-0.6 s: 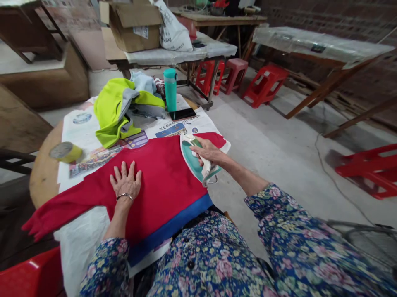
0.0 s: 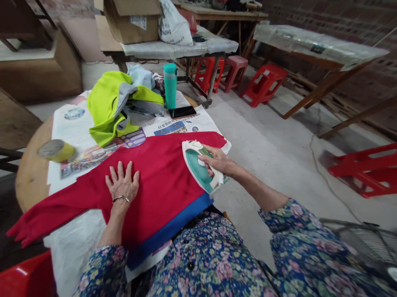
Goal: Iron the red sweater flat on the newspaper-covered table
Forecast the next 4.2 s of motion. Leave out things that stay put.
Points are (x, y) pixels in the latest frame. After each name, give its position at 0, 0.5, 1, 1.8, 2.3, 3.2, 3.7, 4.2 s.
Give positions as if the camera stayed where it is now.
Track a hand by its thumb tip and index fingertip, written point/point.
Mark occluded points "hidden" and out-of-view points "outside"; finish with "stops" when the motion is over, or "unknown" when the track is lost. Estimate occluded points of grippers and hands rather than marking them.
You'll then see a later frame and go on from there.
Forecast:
white and teal clothes iron: (203, 166) (193, 167) (215, 173) (213, 161) (219, 156) (206, 184) (202, 165) (196, 169)
right hand: (195, 157)/(192, 151) (186, 163)/(179, 151) (210, 165)/(206, 154) (207, 152)/(204, 147) (208, 145)/(209, 142) (198, 179)/(191, 166) (193, 157)/(192, 153) (187, 167)/(180, 151)

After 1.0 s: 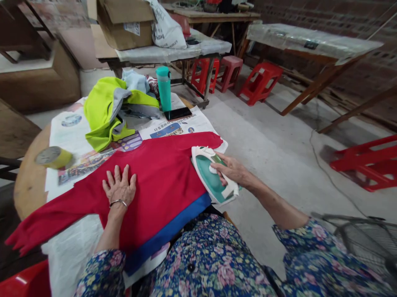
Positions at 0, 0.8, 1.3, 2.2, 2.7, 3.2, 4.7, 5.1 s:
white and teal clothes iron: (213, 173) (210, 162) (215, 156) (203, 185) (198, 166) (193, 171) (153, 161) (173, 204)
left hand: (132, 175)/(126, 167) (132, 174)/(126, 166) (133, 174)/(126, 165) (135, 173)/(128, 164) (135, 173)/(129, 163) (135, 174)/(128, 164) (128, 182)/(126, 165) (124, 186)/(123, 165)
right hand: (207, 165)/(203, 155) (204, 152)/(201, 147) (204, 146)/(205, 142) (194, 180)/(188, 167) (189, 158)/(188, 154) (183, 168)/(176, 153) (133, 156)/(136, 152) (161, 208)/(149, 190)

